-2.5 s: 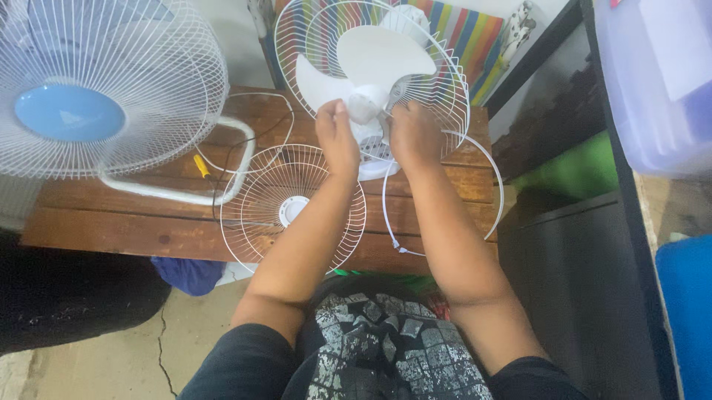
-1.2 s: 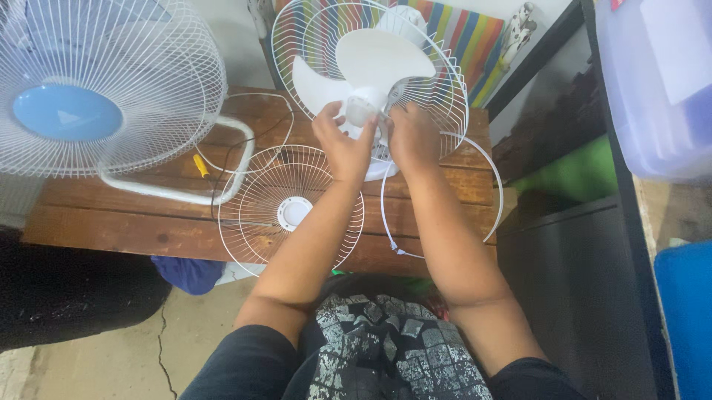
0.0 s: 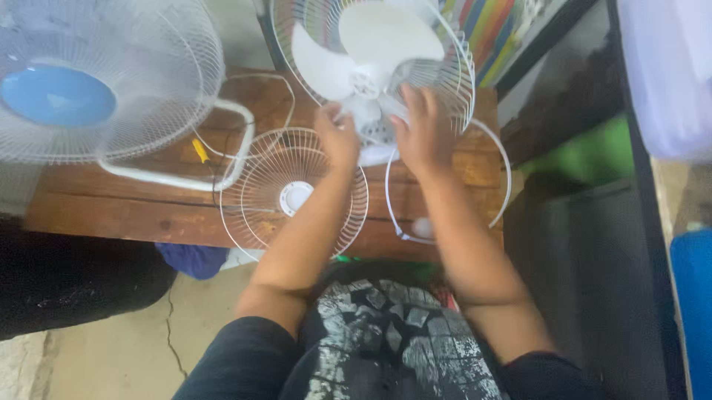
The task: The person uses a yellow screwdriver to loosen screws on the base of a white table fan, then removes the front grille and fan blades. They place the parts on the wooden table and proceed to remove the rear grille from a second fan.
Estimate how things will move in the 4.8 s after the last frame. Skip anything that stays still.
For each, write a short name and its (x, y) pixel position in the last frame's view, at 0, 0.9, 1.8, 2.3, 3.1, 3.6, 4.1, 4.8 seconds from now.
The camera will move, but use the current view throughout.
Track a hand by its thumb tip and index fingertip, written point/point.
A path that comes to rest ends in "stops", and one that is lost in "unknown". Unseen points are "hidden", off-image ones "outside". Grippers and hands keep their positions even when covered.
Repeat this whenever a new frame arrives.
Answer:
white three-blade fan propeller: (365, 80) (347, 78) (370, 66) (379, 67) (362, 73) (365, 62) (367, 75) (356, 99)
white table fan body with motor: (375, 113) (375, 113) (375, 113) (375, 113) (375, 113) (375, 113) (375, 113) (387, 91)
left hand: (349, 112)/(336, 103) (344, 96)/(329, 90) (367, 86)/(354, 72) (358, 81)/(345, 69) (388, 85)/(340, 61) (392, 82)/(338, 44) (398, 91)/(347, 60) (380, 118)/(336, 85)
right hand: (398, 123)/(409, 97) (401, 207)/(402, 198) (380, 249)/(382, 239) (397, 211)/(398, 202) (399, 113)/(401, 113) (390, 92)/(394, 74) (387, 95)/(388, 89) (389, 82)/(395, 47)

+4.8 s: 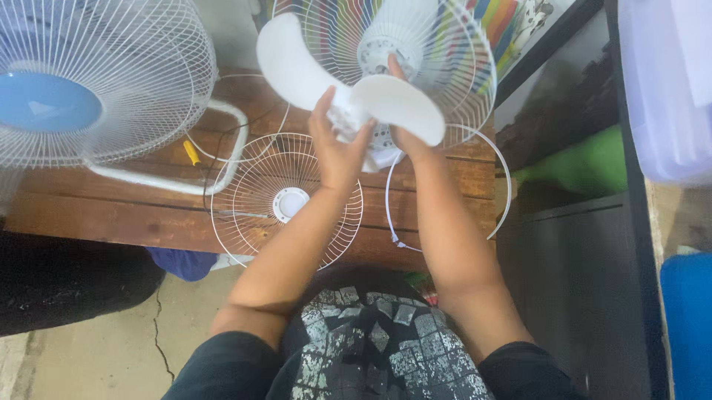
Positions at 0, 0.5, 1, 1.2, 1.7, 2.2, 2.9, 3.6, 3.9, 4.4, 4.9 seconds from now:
white three-blade fan propeller: (347, 106) (287, 185) (289, 199) (292, 201) (291, 187) stops
white rear wire grille with open hub: (387, 56) (387, 56) (387, 56) (387, 56) (387, 56) (387, 56) (365, 40) (358, 40) (355, 40) (361, 45) (364, 44)
white table fan body with motor: (384, 94) (370, 99) (370, 99) (370, 99) (370, 99) (370, 99) (380, 60) (375, 61) (373, 66) (377, 69) (380, 68)
white notched plastic lock nut: (392, 58) (392, 58) (392, 58) (392, 58) (392, 58) (392, 58) (367, 42) (358, 37) (353, 38) (360, 47) (362, 48)
left hand: (372, 126)/(328, 90) (298, 200)/(281, 169) (292, 209)/(286, 183) (291, 204)/(278, 181) (351, 144)/(336, 118) (389, 96)/(351, 57) (383, 71)/(350, 35) (376, 56)/(346, 38) (361, 42)/(336, 48) (378, 63)/(351, 55) (369, 66)/(351, 62)
right hand: (384, 87)/(392, 51) (394, 131)/(393, 120) (347, 189)/(344, 183) (343, 193)/(342, 187) (370, 160)/(372, 158) (408, 193)/(410, 193) (443, 11)/outside outside outside outside outside

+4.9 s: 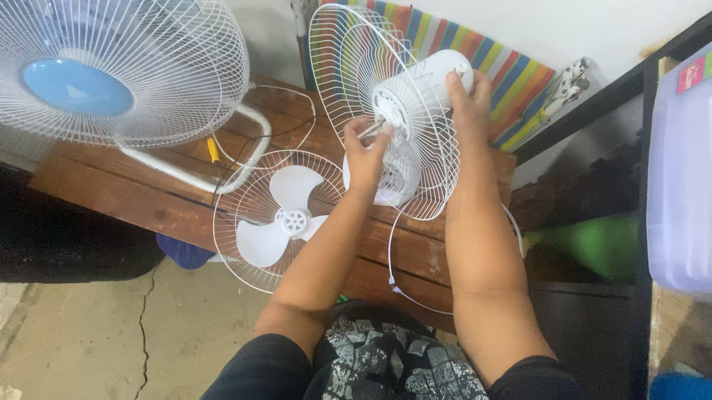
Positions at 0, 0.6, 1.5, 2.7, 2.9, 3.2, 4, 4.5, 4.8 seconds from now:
left hand: (388, 132)/(372, 122) (386, 146)/(372, 130) (386, 150)/(387, 134) (382, 149)/(381, 133) (384, 150)/(365, 123) (405, 135)/(376, 105) (400, 130)/(380, 124) (393, 127)/(380, 126) (396, 130)/(367, 111)

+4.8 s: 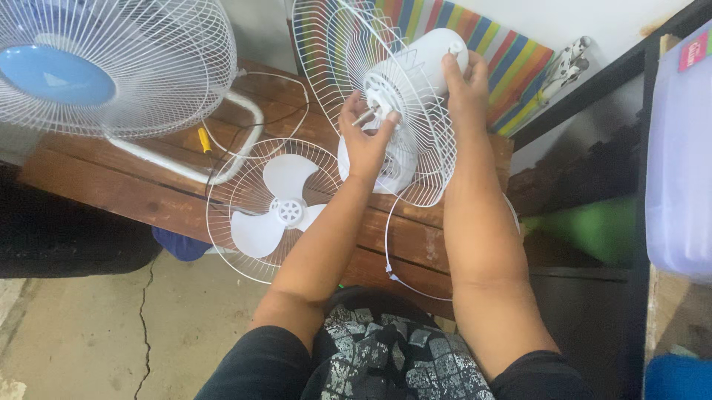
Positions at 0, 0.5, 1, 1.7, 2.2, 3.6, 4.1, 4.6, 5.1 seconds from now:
white rear wire grille with open hub: (380, 97) (380, 97) (379, 103) (373, 101) (374, 101) (387, 100) (387, 100) (390, 101) (397, 98)
white notched plastic lock nut: (378, 104) (378, 103) (379, 112) (378, 108) (380, 109) (386, 109) (387, 110) (391, 111) (400, 108)
left hand: (392, 117)/(362, 97) (389, 110)/(373, 111) (392, 131)/(367, 111) (398, 120)/(366, 104) (395, 128)/(356, 101) (388, 126)/(365, 113) (393, 141)/(369, 120) (403, 138)/(374, 108) (410, 129)/(392, 91)
right hand: (450, 57)/(461, 50) (452, 58)/(463, 53) (454, 66)/(459, 62) (455, 87)/(454, 87) (472, 134)/(450, 107) (453, 141)/(463, 107) (463, 137)/(470, 102) (468, 136)/(472, 102) (471, 131)/(478, 98)

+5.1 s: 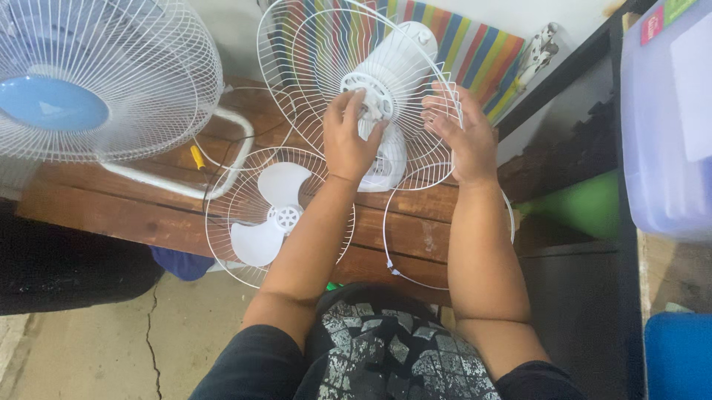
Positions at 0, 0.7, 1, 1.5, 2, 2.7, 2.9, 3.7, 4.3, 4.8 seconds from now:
white three-blade fan propeller: (285, 219) (285, 219) (285, 219) (285, 219) (285, 219) (285, 219) (285, 219) (303, 223) (286, 195) (319, 210)
white rear wire grille with open hub: (364, 96) (367, 93) (369, 94) (363, 106) (296, 182) (254, 230) (286, 232) (368, 240) (418, 244) (335, 223)
white notched plastic lock nut: (368, 106) (372, 104) (369, 109) (343, 113) (285, 176) (265, 250) (260, 267) (319, 271) (368, 277) hidden
left hand: (382, 125)/(358, 90) (384, 122)/(366, 89) (359, 105)/(353, 108) (354, 121)/(337, 104) (293, 187)/(281, 157) (282, 245)/(280, 216) (255, 230)/(248, 212) (320, 247)/(301, 211) (286, 211)/(271, 183) (312, 225)/(307, 190)
right hand: (437, 119)/(440, 88) (436, 108)/(437, 81) (438, 103)/(439, 78) (438, 119)/(433, 90) (398, 170)/(381, 141) (352, 226)/(339, 217) (374, 232)/(354, 227) (448, 269)/(422, 260) (503, 286)/(468, 269) (408, 234)/(389, 234)

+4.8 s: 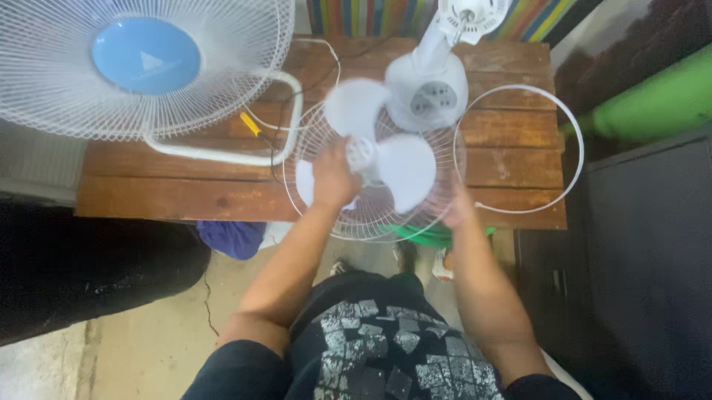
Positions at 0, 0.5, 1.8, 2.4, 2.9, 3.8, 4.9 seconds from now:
white three-blade fan propeller: (362, 156) (363, 166) (391, 166) (498, 164) (493, 172) stops
white rear wire grille with open hub: (378, 169) (360, 163) (397, 163) (508, 164) (499, 168) stops
white front wire grille with solid badge: (356, 176) (356, 176) (399, 168) (512, 167) (501, 172) stops
left hand: (356, 173)/(347, 137) (361, 184)/(352, 147) (325, 176)/(331, 181) (431, 162)/(429, 159) (435, 175)/(431, 170) (322, 178)/(321, 179) (213, 189)/(214, 190)
right hand: (455, 173)/(434, 177) (432, 160)/(410, 166) (451, 189)/(460, 184) (416, 233)/(414, 227) (465, 208)/(457, 210) (323, 177)/(329, 175) (253, 163)/(263, 163)

